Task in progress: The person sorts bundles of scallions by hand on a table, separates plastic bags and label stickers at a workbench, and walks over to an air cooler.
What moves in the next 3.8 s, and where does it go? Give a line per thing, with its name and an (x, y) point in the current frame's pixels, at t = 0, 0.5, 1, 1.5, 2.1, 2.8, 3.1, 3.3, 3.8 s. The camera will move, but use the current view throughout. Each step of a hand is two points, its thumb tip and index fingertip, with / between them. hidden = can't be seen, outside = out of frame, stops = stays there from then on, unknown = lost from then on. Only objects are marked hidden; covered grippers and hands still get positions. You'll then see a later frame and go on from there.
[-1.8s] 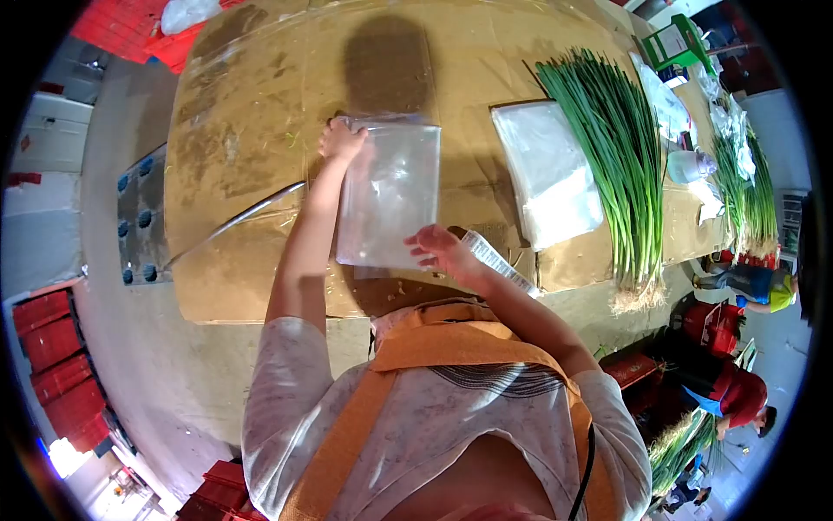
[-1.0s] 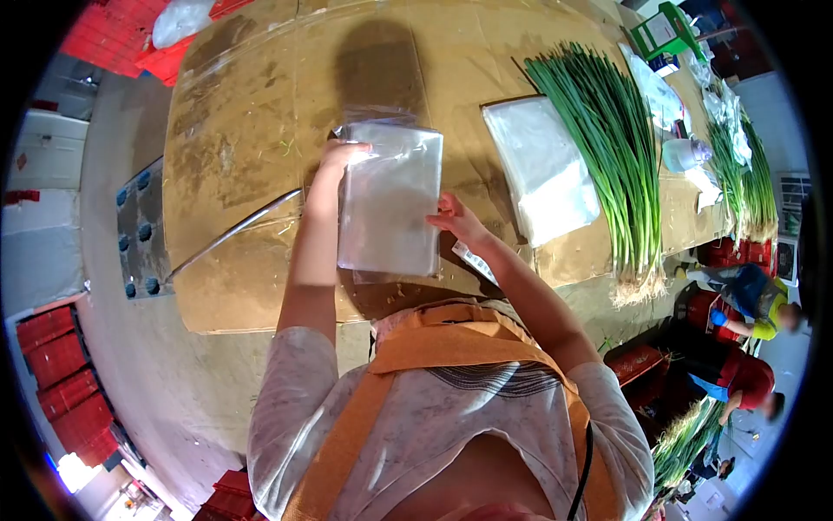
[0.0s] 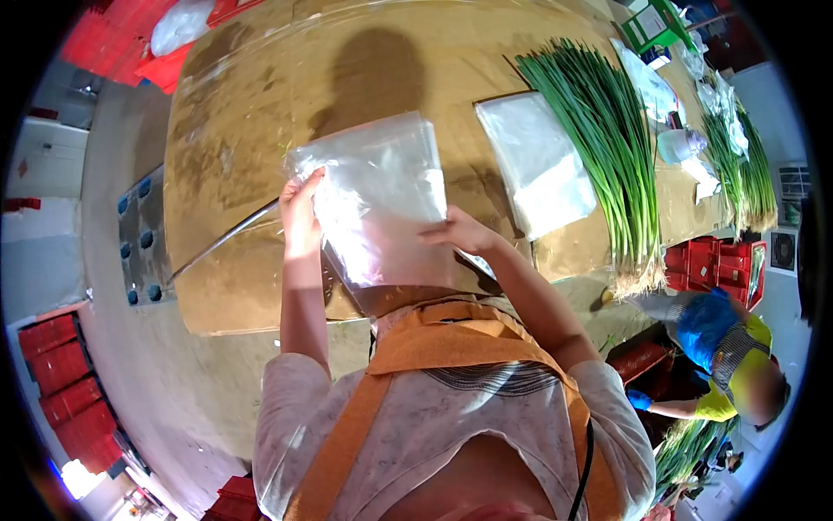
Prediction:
stack of clear plastic bags: (381, 198) (401, 211) (391, 183) (377, 212) (399, 240) (388, 214) stops
roll of white label stickers: (478, 264) (478, 264) (478, 264) (478, 264) (478, 264) (478, 264) (478, 264) (488, 262) (503, 268)
left hand: (319, 171)/(317, 165) (384, 198)/(377, 179) (386, 222)/(384, 202) (350, 238)/(354, 224) (375, 244)/(355, 224) (401, 255)/(399, 246) (399, 255)/(399, 252) (402, 253)/(400, 252) (400, 248)/(400, 247)
right hand: (425, 232)/(411, 222) (418, 215)/(415, 207) (397, 251)/(392, 232) (434, 221)/(450, 169) (425, 245)/(423, 222) (431, 241)/(446, 212) (487, 249)/(497, 226) (494, 275)/(508, 240) (494, 276)/(511, 251)

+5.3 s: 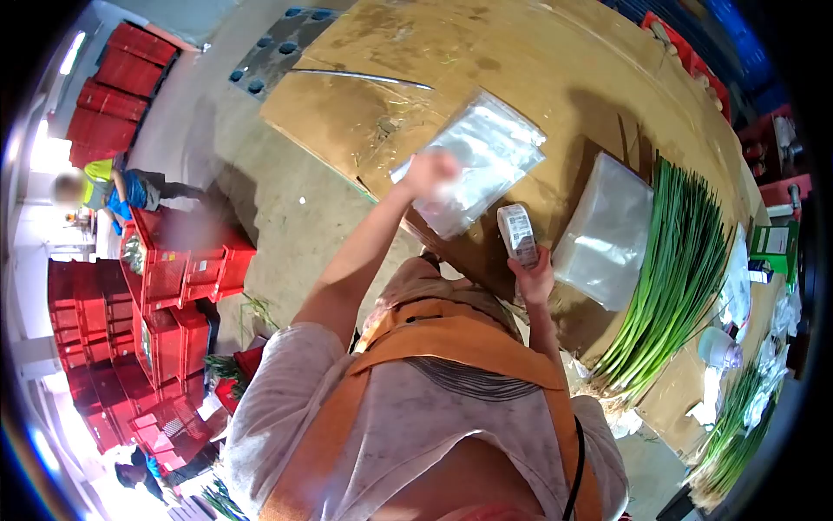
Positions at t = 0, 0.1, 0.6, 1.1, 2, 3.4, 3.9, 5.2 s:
roll of white label stickers: (518, 234) (522, 240) (519, 247) (480, 276) (499, 273) (465, 269) (444, 269) (424, 267)
left hand: (452, 174)/(454, 172) (454, 174)/(455, 173) (445, 179)/(451, 172) (450, 216)/(445, 198) (451, 229)/(446, 200) stops
right hand: (512, 261)/(535, 247) (513, 261)/(535, 248) (512, 264)/(536, 248) (510, 263)/(532, 246) (511, 264)/(533, 247) (506, 265)/(525, 246) (501, 262)/(518, 242) (506, 264)/(526, 247)

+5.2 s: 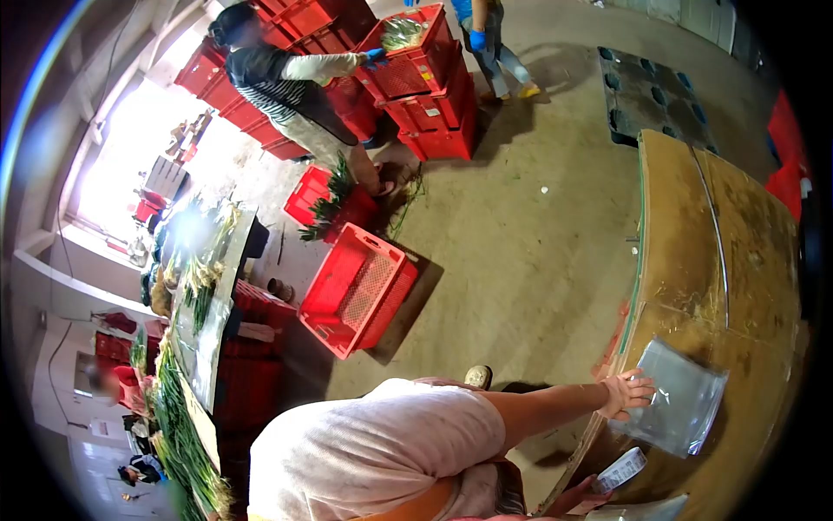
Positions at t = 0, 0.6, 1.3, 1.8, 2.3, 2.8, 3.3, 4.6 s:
roll of white label stickers: (621, 470) (620, 471) (619, 471) (618, 472) (620, 471) (620, 471) (621, 472) (598, 496)
left hand: (625, 422)/(648, 401) (626, 422)/(648, 402) (626, 420)/(650, 402) (622, 418)/(646, 401) (622, 417)/(644, 403) (626, 417)/(646, 407) (624, 407)/(643, 396) (452, 405)/(450, 398)
right hand: (596, 477)/(613, 488) (597, 476)/(613, 487) (596, 477)/(612, 488) (595, 479)/(612, 489) (595, 476)/(614, 489) (595, 479)/(614, 491) (593, 478)/(612, 492) (328, 502)/(328, 501)

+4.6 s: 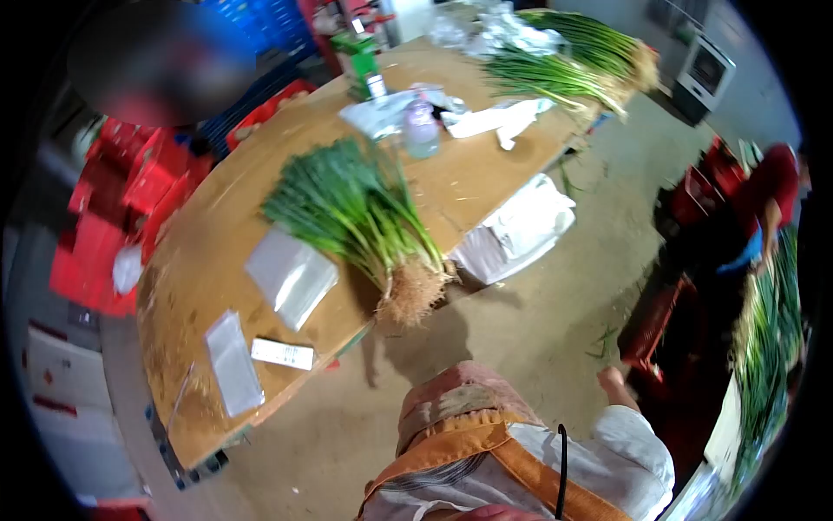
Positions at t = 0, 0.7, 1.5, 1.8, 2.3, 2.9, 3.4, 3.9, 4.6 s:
loose strip of white label paper: (497, 120) (497, 120) (497, 120) (510, 119) (541, 99) (662, 76) (696, 96) (701, 75) (692, 62)
left hand: (387, 465)/(386, 470) (454, 380)/(450, 378) (496, 137)/(486, 117) (498, 121)/(489, 106) (545, 89)/(542, 91) (671, 73)/(668, 75) (707, 88)/(707, 93) (706, 66)/(706, 68) (696, 55)/(698, 57)
right hand: (598, 378)/(599, 377) (542, 470)/(542, 472) (596, 398)/(595, 399) (631, 352)/(629, 355) (660, 318)/(659, 323) (690, 146)/(688, 146) (701, 100)/(705, 101) (709, 82)/(699, 80) (695, 65)/(695, 65)

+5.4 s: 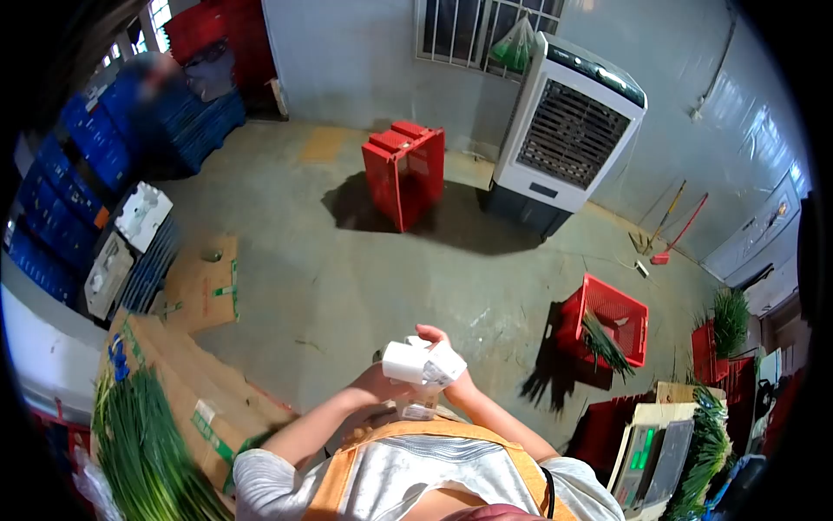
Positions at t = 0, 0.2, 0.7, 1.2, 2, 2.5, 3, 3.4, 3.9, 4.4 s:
loose strip of white label paper: (422, 365) (405, 275) (431, 173) (430, 116) (401, 84) (410, 86) (410, 81) (410, 69) (462, 57) (460, 89)
empty red plastic crate: (405, 173) (405, 173) (405, 173) (405, 173) (403, 155) (394, 173) (422, 142) (447, 137) stops
left hand: (413, 386)/(417, 363) (403, 287)/(400, 271) (422, 172)/(424, 164) (432, 116)/(432, 111) (400, 86)/(397, 88) (408, 89)/(401, 94) (407, 84)/(401, 88) (409, 73)/(407, 74) (459, 49)/(459, 48) (448, 88)/(445, 82)
right hand: (422, 357)/(421, 332) (419, 271)/(418, 253) (446, 173)/(448, 170) (438, 116)/(434, 116) (434, 117)/(433, 117) (438, 134)/(436, 135) (455, 119)/(455, 121) (471, 116)/(472, 117) (464, 157)/(464, 159) (434, 152)/(434, 155)

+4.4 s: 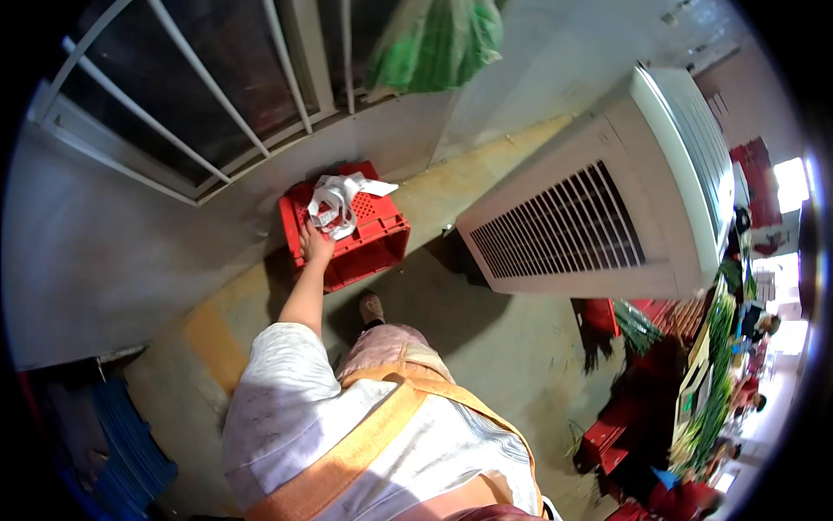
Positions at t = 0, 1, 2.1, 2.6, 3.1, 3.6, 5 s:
loose strip of white label paper: (342, 202) (371, 216) stops
left hand: (335, 239)/(310, 222) (484, 352)/(481, 345) (567, 399)/(563, 393) (640, 356)/(650, 350) (709, 268)/(722, 238) (707, 259)/(718, 236) (706, 255)/(714, 227)
right hand: (473, 408)/(472, 408) (440, 481)/(438, 482) (519, 499)/(516, 498) (554, 480)/(553, 478) (559, 478)/(557, 476) (537, 478)/(536, 479) (540, 474)/(538, 472)

